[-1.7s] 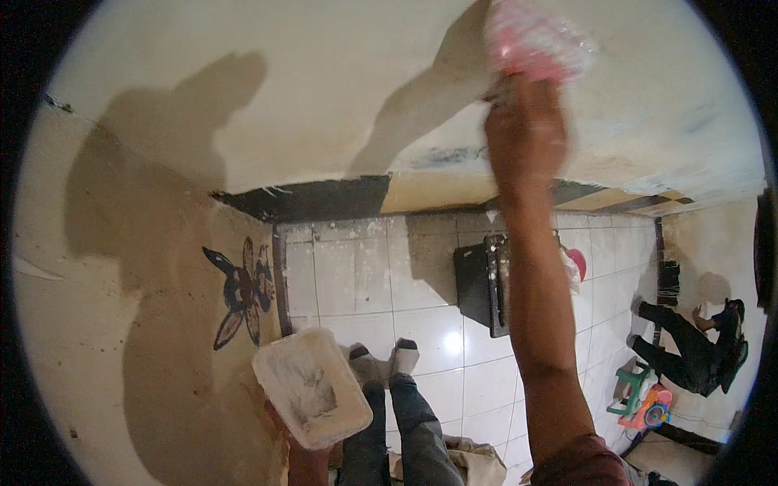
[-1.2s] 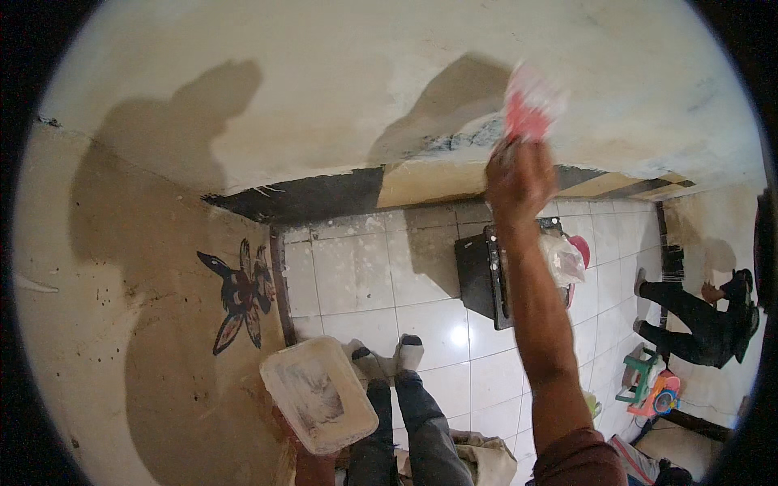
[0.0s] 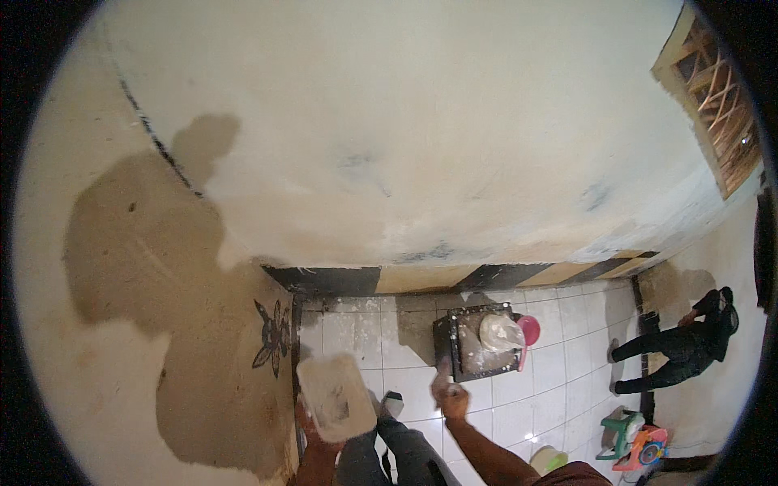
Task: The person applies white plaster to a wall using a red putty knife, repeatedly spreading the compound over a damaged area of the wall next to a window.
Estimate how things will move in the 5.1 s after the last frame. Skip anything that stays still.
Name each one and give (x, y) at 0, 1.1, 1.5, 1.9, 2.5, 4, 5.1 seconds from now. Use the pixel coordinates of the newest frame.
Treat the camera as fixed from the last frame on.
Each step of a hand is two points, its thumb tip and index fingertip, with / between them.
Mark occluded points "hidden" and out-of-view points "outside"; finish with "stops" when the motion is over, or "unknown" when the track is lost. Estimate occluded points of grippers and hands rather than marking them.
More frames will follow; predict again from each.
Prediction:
red plastic putty knife: (444, 375) (454, 389) (455, 388) (456, 382) (458, 372) (615, 188) hidden
rectangular plastic plaster tub: (337, 396) (391, 372) (408, 368) (417, 364) (421, 360) (435, 317) (368, 302)
left hand: (301, 396)/(325, 378) (343, 368)/(389, 348) (358, 362)/(401, 342) (374, 358)/(407, 341) (381, 355)/(414, 338) (396, 326)/(432, 300) (311, 317)/(360, 280)
right hand: (441, 386)/(442, 387) (475, 391)/(482, 387) (474, 388)/(485, 382) (473, 382)/(487, 367) (472, 376)/(481, 362) (613, 210)/(613, 203) unknown

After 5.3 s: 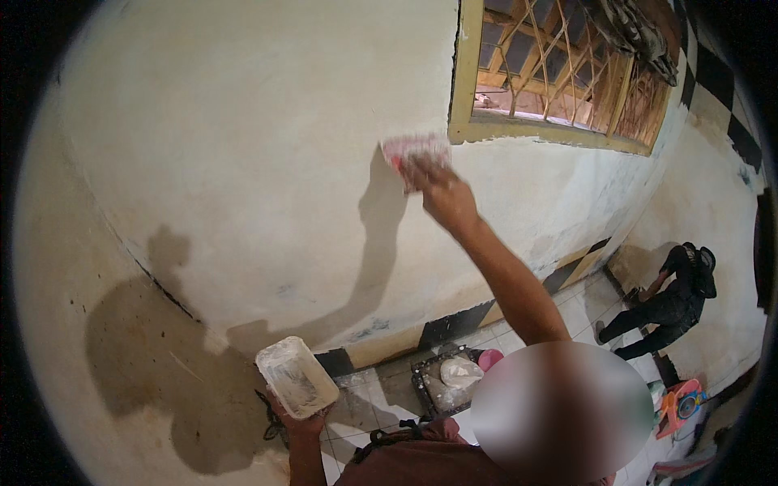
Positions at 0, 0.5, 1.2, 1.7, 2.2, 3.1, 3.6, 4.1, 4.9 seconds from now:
red plastic putty knife: (415, 156) (422, 205) (412, 121) (426, 112) (424, 166) (465, 161) (451, 169) (465, 176) (378, 105)
rectangular plastic plaster tub: (297, 378) (300, 373) (303, 375) (299, 374) (298, 374) (291, 377) (290, 378) (285, 381) (249, 399)
left hand: (267, 390)/(292, 366) (286, 390)/(292, 363) (274, 388)/(298, 364) (264, 389)/(287, 363) (266, 387)/(288, 362) (260, 394)/(281, 367) (261, 396)/(282, 369) (254, 397)/(276, 368) (223, 416)/(240, 388)
right hand: (426, 181)/(407, 158) (432, 221)/(414, 199) (419, 149)/(398, 127) (434, 145)/(415, 122) (424, 204)/(413, 183) (473, 169)/(469, 155) (456, 189)/(453, 164) (461, 193)/(465, 170) (385, 128)/(378, 101)

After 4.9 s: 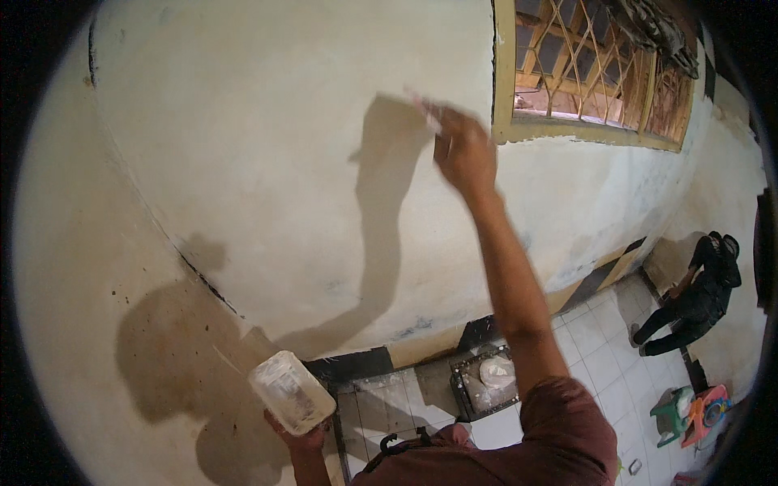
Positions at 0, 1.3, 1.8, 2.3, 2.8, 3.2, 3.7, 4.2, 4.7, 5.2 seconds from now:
red plastic putty knife: (425, 108) (500, 165) (459, 186) (380, 256) (501, 168) (381, 215) (442, 241) (460, 154) (533, 168) (376, 206)
rectangular plastic plaster tub: (292, 392) (315, 381) (305, 385) (308, 377) (303, 390) (301, 383) (306, 388) (308, 387) (312, 390) (299, 383)
left hand: (264, 409)/(283, 382) (281, 396)/(305, 368) (274, 399)/(295, 374) (271, 395)/(295, 368) (274, 405)/(296, 379) (273, 399)/(291, 373) (276, 406)/(299, 381) (280, 404)/(301, 377) (282, 405)/(303, 378) (275, 400)/(292, 373)
right hand: (433, 130)/(426, 105) (487, 179)/(492, 161) (459, 207)/(457, 178) (391, 274)/(384, 250) (477, 181)/(488, 173) (396, 241)/(385, 214) (444, 259)/(432, 243) (462, 187)/(455, 167) (527, 184)/(533, 167) (393, 235)/(384, 211)

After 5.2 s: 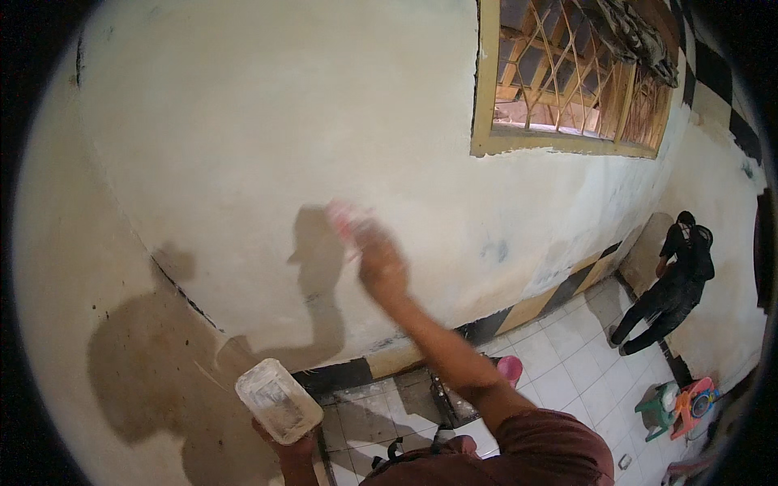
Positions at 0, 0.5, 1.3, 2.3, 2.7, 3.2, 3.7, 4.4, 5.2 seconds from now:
red plastic putty knife: (351, 222) (431, 253) (455, 260) (424, 110) (439, 170) (480, 234) (333, 220) (446, 205) (408, 211)
rectangular plastic plaster tub: (278, 401) (292, 400) (304, 397) stops
left hand: (255, 419)/(270, 392) (265, 416)/(283, 388) (271, 417)/(290, 387) (270, 414)/(294, 387) (280, 416)/(293, 387) stops
right hand: (369, 252)/(359, 227) (450, 262)/(432, 249) (461, 281)/(452, 261) (428, 155)/(411, 131) (452, 200)/(431, 179) (475, 242)/(475, 218) (344, 256)/(332, 226) (447, 231)/(437, 207) (408, 242)/(397, 216)

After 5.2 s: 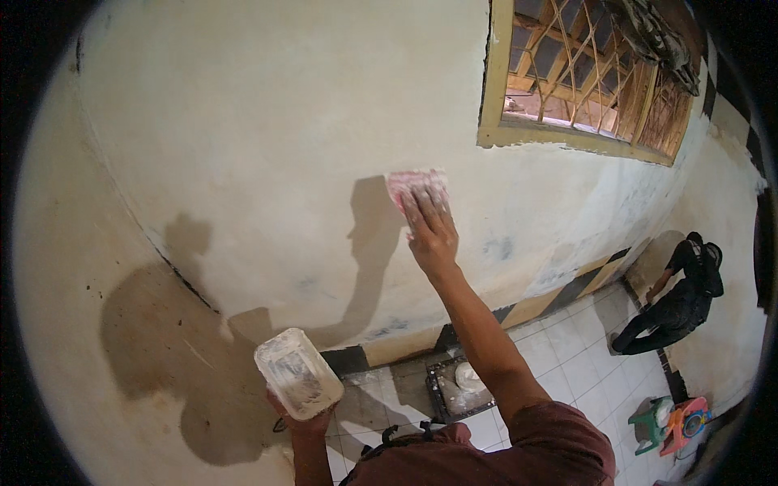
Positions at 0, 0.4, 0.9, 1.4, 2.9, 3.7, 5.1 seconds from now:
red plastic putty knife: (417, 192) (437, 220) (336, 229) (415, 251) (427, 197) (443, 283) (398, 170)
rectangular plastic plaster tub: (298, 373) (292, 375) (290, 372) (286, 376) (303, 373) (388, 326) (387, 351)
left hand: (271, 389)/(288, 363) (260, 390)/(283, 365) (260, 386)/(282, 362) (260, 397)/(274, 367) (275, 389)/(293, 361) (350, 335)/(371, 315) (352, 360)/(378, 341)
right hand: (415, 223)/(405, 196) (439, 237)/(436, 214) (345, 250)/(334, 223) (424, 256)/(411, 238) (421, 225)/(428, 212) (459, 275)/(456, 278) (404, 200)/(392, 178)

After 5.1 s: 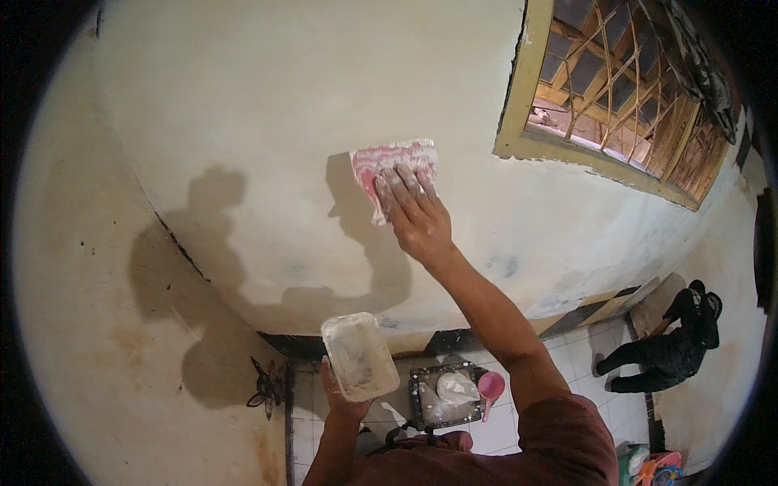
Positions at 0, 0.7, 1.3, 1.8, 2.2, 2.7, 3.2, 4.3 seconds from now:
red plastic putty knife: (393, 171) (424, 141) (380, 147) (411, 113) (393, 162) (369, 166) (381, 58) (385, 249)
rectangular plastic plaster tub: (360, 356) (304, 359) (282, 360) (286, 358) (281, 362) (284, 357) (284, 359) (287, 363)
left hand: (323, 359)/(354, 343) (269, 362)/(298, 344) (259, 368)/(282, 347) (251, 361)/(281, 346) stops
right hand: (396, 205)/(384, 181) (426, 174)/(433, 136) (380, 188)/(363, 158) (429, 144)/(406, 107) (395, 184)/(385, 161) (373, 196)/(355, 170) (386, 86)/(369, 61) (389, 262)/(374, 241)

